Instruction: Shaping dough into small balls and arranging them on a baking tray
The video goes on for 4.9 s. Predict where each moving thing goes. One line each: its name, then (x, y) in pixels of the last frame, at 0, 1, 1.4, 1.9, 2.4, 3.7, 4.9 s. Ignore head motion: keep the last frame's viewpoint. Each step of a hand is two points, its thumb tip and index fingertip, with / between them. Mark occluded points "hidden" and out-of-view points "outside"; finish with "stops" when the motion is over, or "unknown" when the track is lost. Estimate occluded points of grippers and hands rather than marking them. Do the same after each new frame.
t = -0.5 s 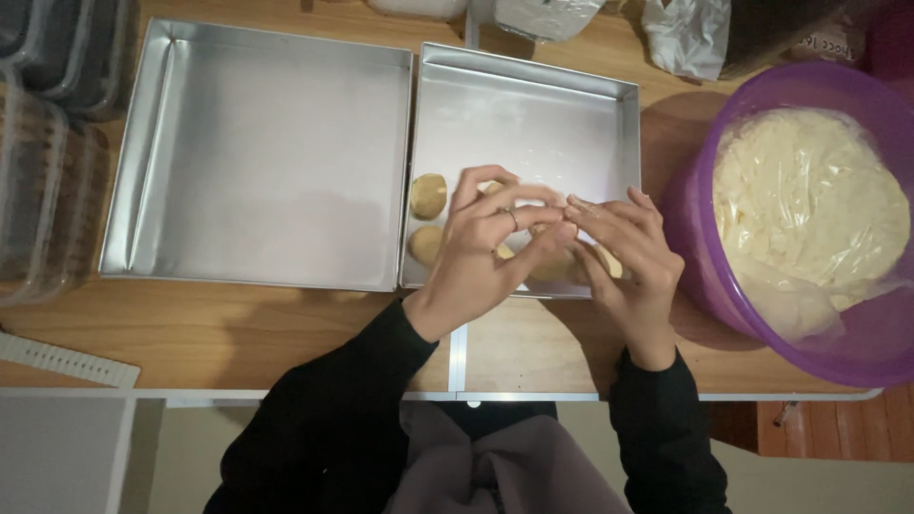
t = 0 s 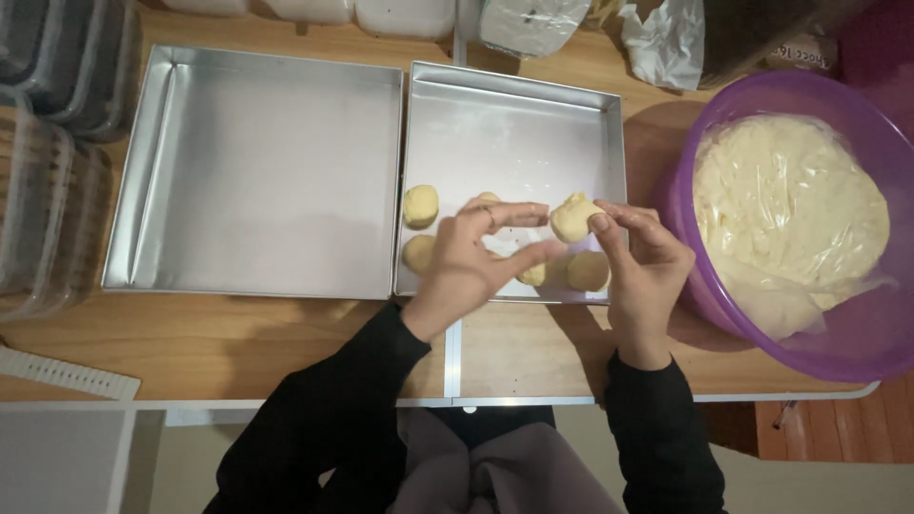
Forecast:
small piece of pale yellow dough: (573, 218) (558, 236) (585, 292) (576, 314) (550, 350) (586, 241) (567, 308)
left hand: (559, 247)/(547, 209) (527, 226)/(535, 215) (544, 276)/(558, 275) (557, 311)/(564, 337) (552, 334)/(588, 261) (542, 236)/(545, 197) (551, 298)/(565, 289)
right hand: (587, 219)/(598, 216) (585, 244)/(592, 236) (631, 290)/(637, 291) (631, 321)/(610, 335) (574, 353)/(573, 343) (604, 233)/(616, 228) (592, 321)/(598, 320)

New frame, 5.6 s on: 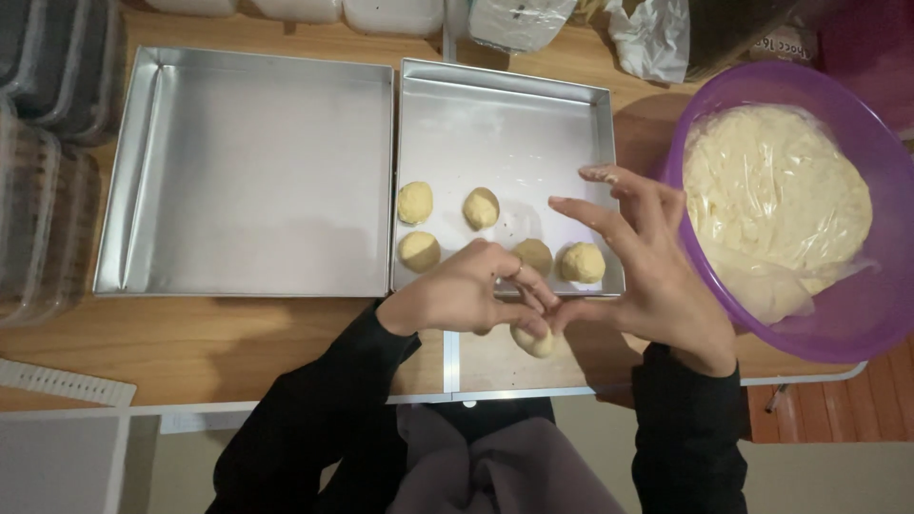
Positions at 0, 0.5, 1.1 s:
small piece of pale yellow dough: (534, 337) (529, 234) (567, 236)
left hand: (548, 331)/(561, 305) (532, 222)/(518, 222) (540, 252)/(549, 203)
right hand: (548, 327)/(557, 204) (523, 286)/(567, 206) (542, 254)/(565, 221)

